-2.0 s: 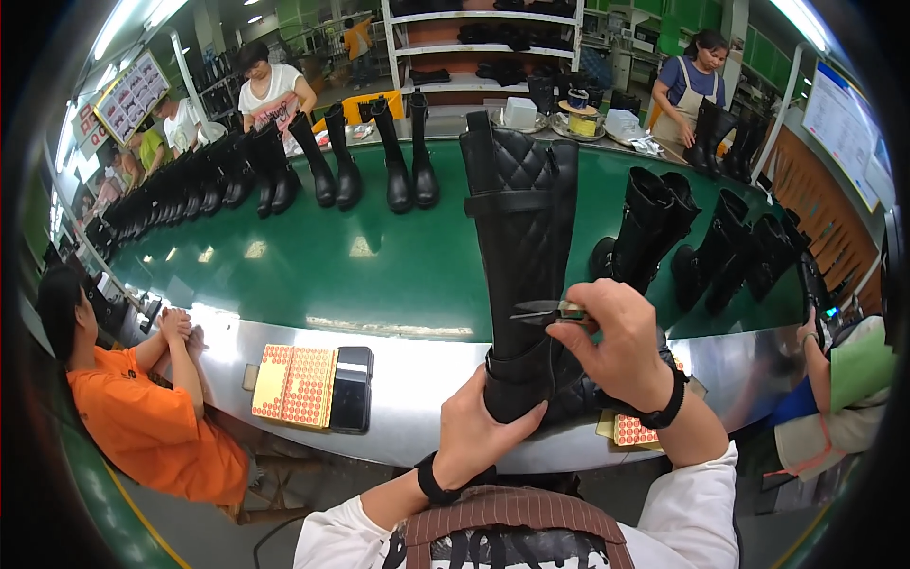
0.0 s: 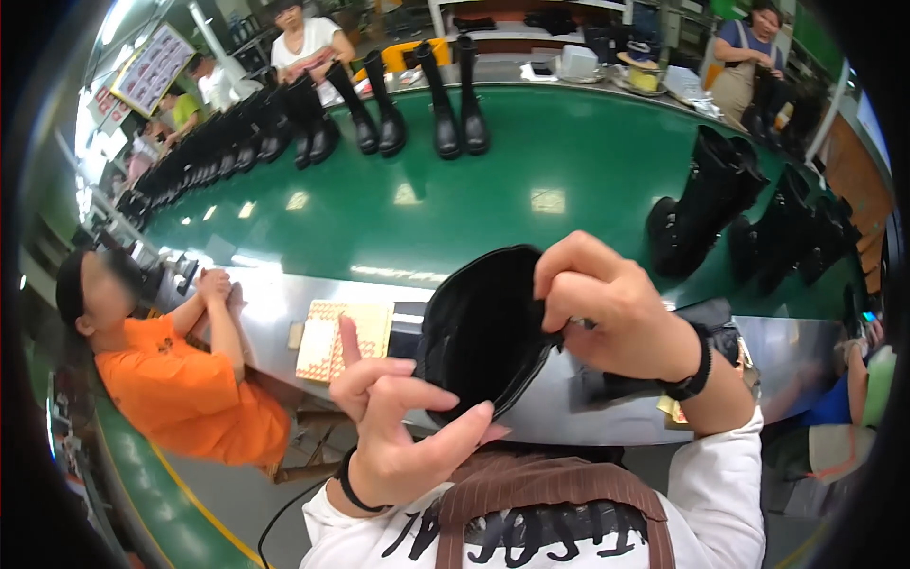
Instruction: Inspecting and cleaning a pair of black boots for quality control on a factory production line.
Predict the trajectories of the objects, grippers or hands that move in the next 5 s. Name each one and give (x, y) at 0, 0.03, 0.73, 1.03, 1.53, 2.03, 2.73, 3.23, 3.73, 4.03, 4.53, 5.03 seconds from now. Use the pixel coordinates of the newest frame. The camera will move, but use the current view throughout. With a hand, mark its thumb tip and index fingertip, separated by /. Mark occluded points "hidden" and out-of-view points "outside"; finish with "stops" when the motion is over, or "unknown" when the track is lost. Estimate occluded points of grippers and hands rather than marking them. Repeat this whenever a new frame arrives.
black quilted tall boot: (486, 334) (483, 330) (493, 303) stops
black quilted tall boot: (647, 367) (647, 367) (639, 342) (640, 338) (681, 321) (684, 304) (688, 310) (691, 316) (668, 311) (683, 348) (673, 323) (688, 321)
left hand: (480, 422)/(469, 404) (480, 421)/(471, 404) (444, 330)/(383, 276) (420, 323)/(364, 280) (423, 326)/(378, 279) (437, 378)/(396, 362) (675, 274)/(665, 264) (661, 255)/(665, 271) (571, 356)/(563, 369) (589, 344)/(582, 311) (612, 269)/(620, 263) (640, 282)/(643, 281)
right hand: (558, 313)/(551, 312) (559, 313)/(551, 312) (708, 341)/(730, 320) (713, 339)/(733, 319) (717, 350)/(730, 294) (676, 328)/(688, 301) (711, 321)/(719, 288) (689, 312)/(701, 298) (728, 305)/(741, 295) (712, 422)/(707, 404) (732, 400)/(747, 392) (737, 395)/(764, 371)

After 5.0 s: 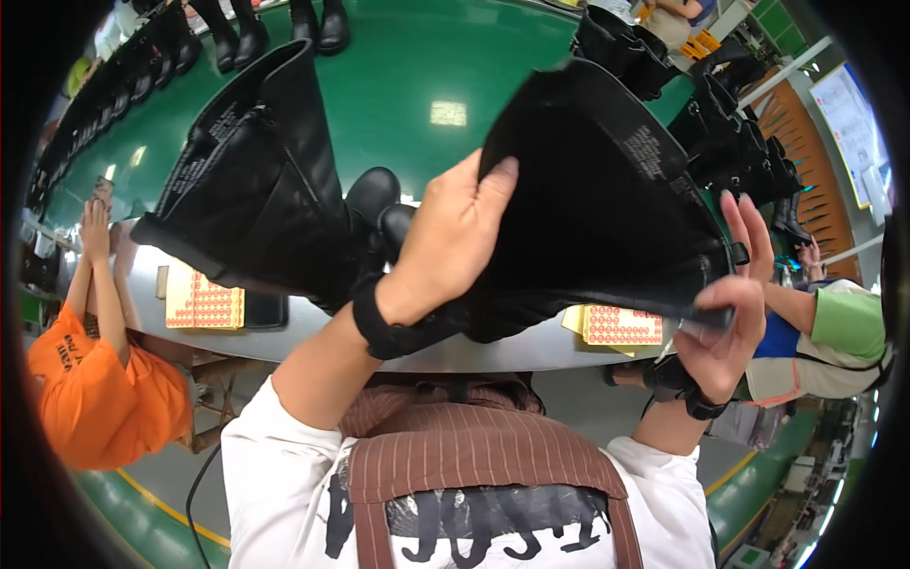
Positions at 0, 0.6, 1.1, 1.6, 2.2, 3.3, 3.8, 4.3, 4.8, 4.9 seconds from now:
black quilted tall boot: (270, 199) (270, 199) (270, 199) (270, 199) (311, 199) (313, 193) (308, 240) (315, 183) (301, 215) (305, 211)
black quilted tall boot: (583, 213) (586, 203) (580, 200) (603, 192) (614, 188) stops
left hand: (509, 159)/(517, 163) (464, 266)/(454, 239) (475, 264)/(469, 274) (565, 200)/(567, 241) (274, 170)/(236, 132) (272, 232)/(256, 209) (276, 438)/(258, 407) (298, 227)/(149, 158) (393, 310)/(375, 284) (391, 308)/(378, 289)
right hand: (662, 323)/(702, 294) (584, 282)/(687, 202) (490, 300)/(508, 260) (499, 291)/(512, 252) (456, 270)/(451, 255) (389, 220)/(405, 170) (382, 144)/(368, 135) (396, 212)/(400, 165) (397, 276)/(408, 282) (394, 276)/(406, 290)

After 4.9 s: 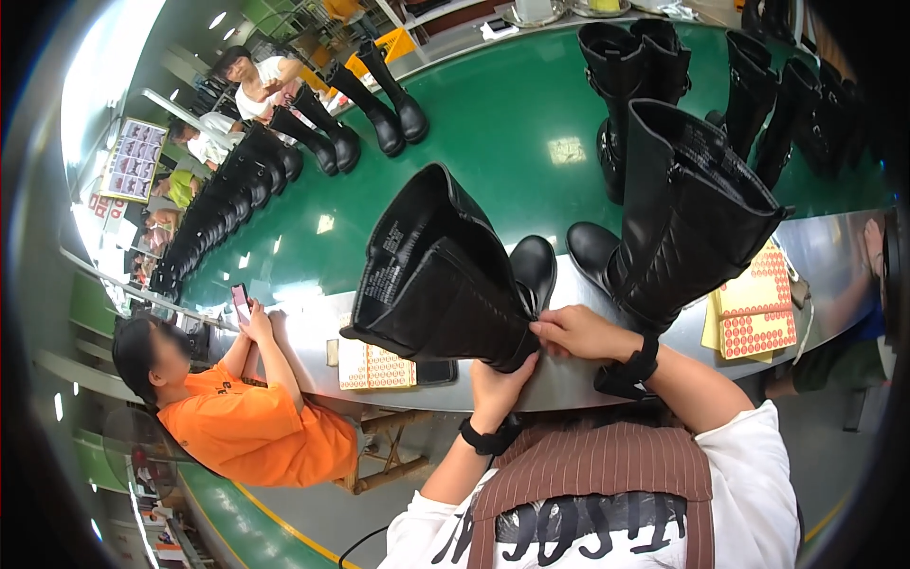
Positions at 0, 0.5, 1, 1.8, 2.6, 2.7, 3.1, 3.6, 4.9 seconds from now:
black quilted tall boot: (448, 284) (457, 282) (476, 276) (559, 352) (492, 187) (489, 186) (494, 194) (492, 196) (496, 222)
black quilted tall boot: (675, 220) (675, 220) (676, 223) (644, 330) (587, 154) (579, 153) (580, 161) (578, 168) (563, 206)
left hand: (535, 356)/(522, 341) (545, 355)/(529, 339) (549, 349)/(532, 326) (512, 310)/(541, 300) (482, 311)/(517, 281) (480, 313)/(514, 283) (480, 313)/(514, 284) (484, 316)/(510, 289) (486, 319)/(539, 295)
right hand: (533, 328)/(547, 338) (571, 373)/(559, 364) (668, 271)/(659, 248) (633, 281)/(597, 274) (659, 265)/(626, 250) (655, 264)/(623, 254) (653, 258)/(615, 257) (646, 265)/(611, 262) (575, 294)/(607, 265)

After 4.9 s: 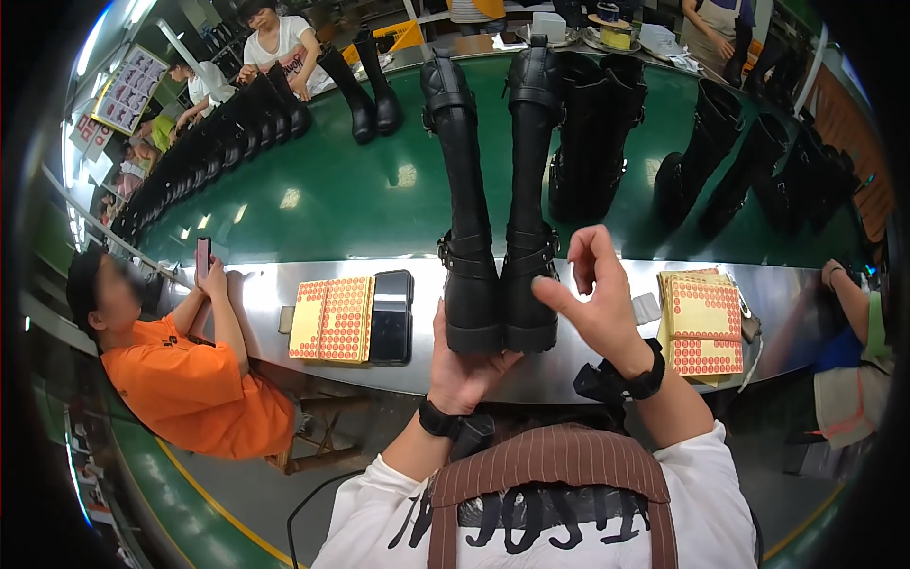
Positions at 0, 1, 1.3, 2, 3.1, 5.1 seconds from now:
black quilted tall boot: (464, 213) (458, 221) (509, 254) (547, 217) (459, 84) (469, 78)
black quilted tall boot: (530, 206) (526, 210) (588, 263) (464, 251) (428, 87) (432, 82)
black buckled tall boot: (576, 139) (576, 139) (576, 139) (576, 139) (576, 139) (525, 215)
black buckled tall boot: (614, 131) (614, 131) (614, 131) (614, 131) (614, 131) (571, 230)
left hand: (440, 300)/(494, 285) (434, 310)/(486, 293) (450, 313)/(491, 307) (546, 345)/(536, 306) (455, 93)/(442, 101) (564, 207)/(532, 190)
right hand: (532, 280)/(565, 261) (538, 285)/(555, 255) (559, 302)/(538, 254) (553, 308)/(547, 285) (608, 259)/(585, 267) (559, 339)/(591, 232)

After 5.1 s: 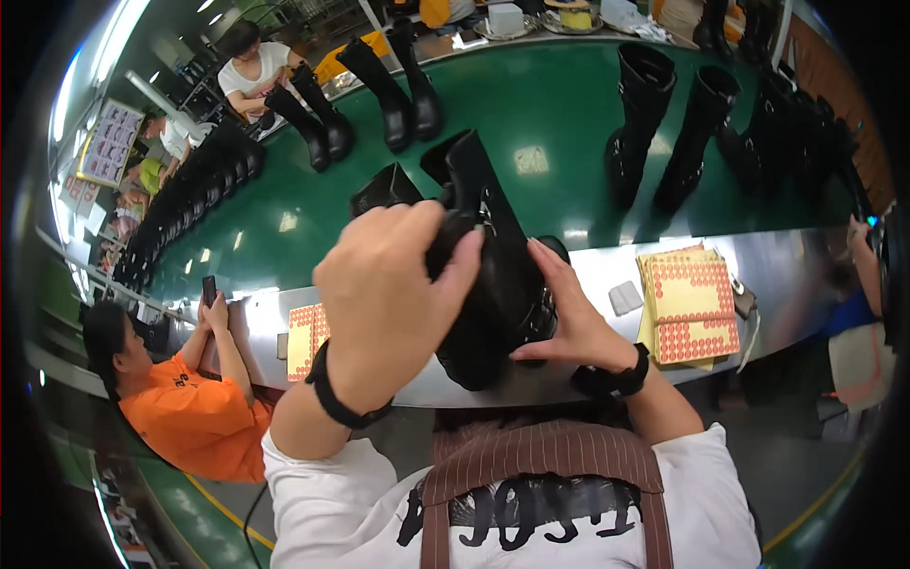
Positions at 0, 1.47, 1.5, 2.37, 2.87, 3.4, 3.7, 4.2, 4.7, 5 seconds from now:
black buckled tall boot: (419, 256) (420, 309) (418, 308) (447, 311) (460, 308) (439, 314) (427, 317) (427, 318) (422, 329) (421, 336)
black buckled tall boot: (498, 249) (613, 243) stops
left hand: (475, 232)/(436, 222) (427, 422)/(426, 380) (425, 416)/(421, 374) (424, 371)/(416, 361) (426, 323)/(425, 288) (381, 320)/(362, 302) (401, 325)/(375, 327) (377, 319)/(358, 326) (353, 337)/(350, 335) (350, 343)/(341, 334)
right hand: (519, 351)/(538, 239) (538, 351)/(529, 326) (530, 351)/(522, 322) (507, 383)/(513, 367) (562, 343)/(571, 341) (532, 340)/(537, 334) (466, 354)/(479, 326) (487, 362)/(496, 354) (480, 407)/(479, 397) (507, 413)/(501, 402)

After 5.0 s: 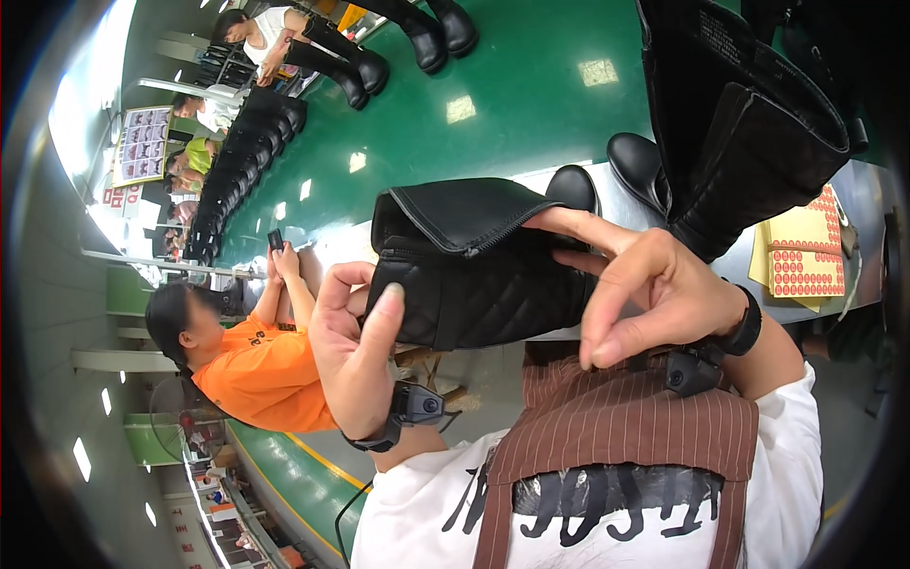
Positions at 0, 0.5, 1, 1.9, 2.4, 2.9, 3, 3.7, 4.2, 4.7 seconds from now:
black buckled tall boot: (481, 263) (486, 261) (509, 271) (512, 268) (515, 267) (528, 260) (532, 262) (539, 250) (527, 253) (519, 262)
left hand: (387, 282)/(377, 271) (430, 277)/(429, 229) (435, 291)/(437, 247) (440, 280)/(452, 228) (445, 278)/(456, 228) (444, 281)/(444, 226) (436, 280)/(436, 225) (451, 269)/(457, 213) (468, 258)/(478, 213) (471, 262)/(477, 221)
right hand: (595, 367)/(588, 352) (555, 253)/(516, 192) (532, 235)/(511, 204) (565, 282)/(573, 267) (580, 290)/(589, 278) (717, 354)/(722, 342) (778, 309)/(778, 305) (809, 215)/(810, 207) (823, 196)/(826, 199) (575, 261)/(583, 250)

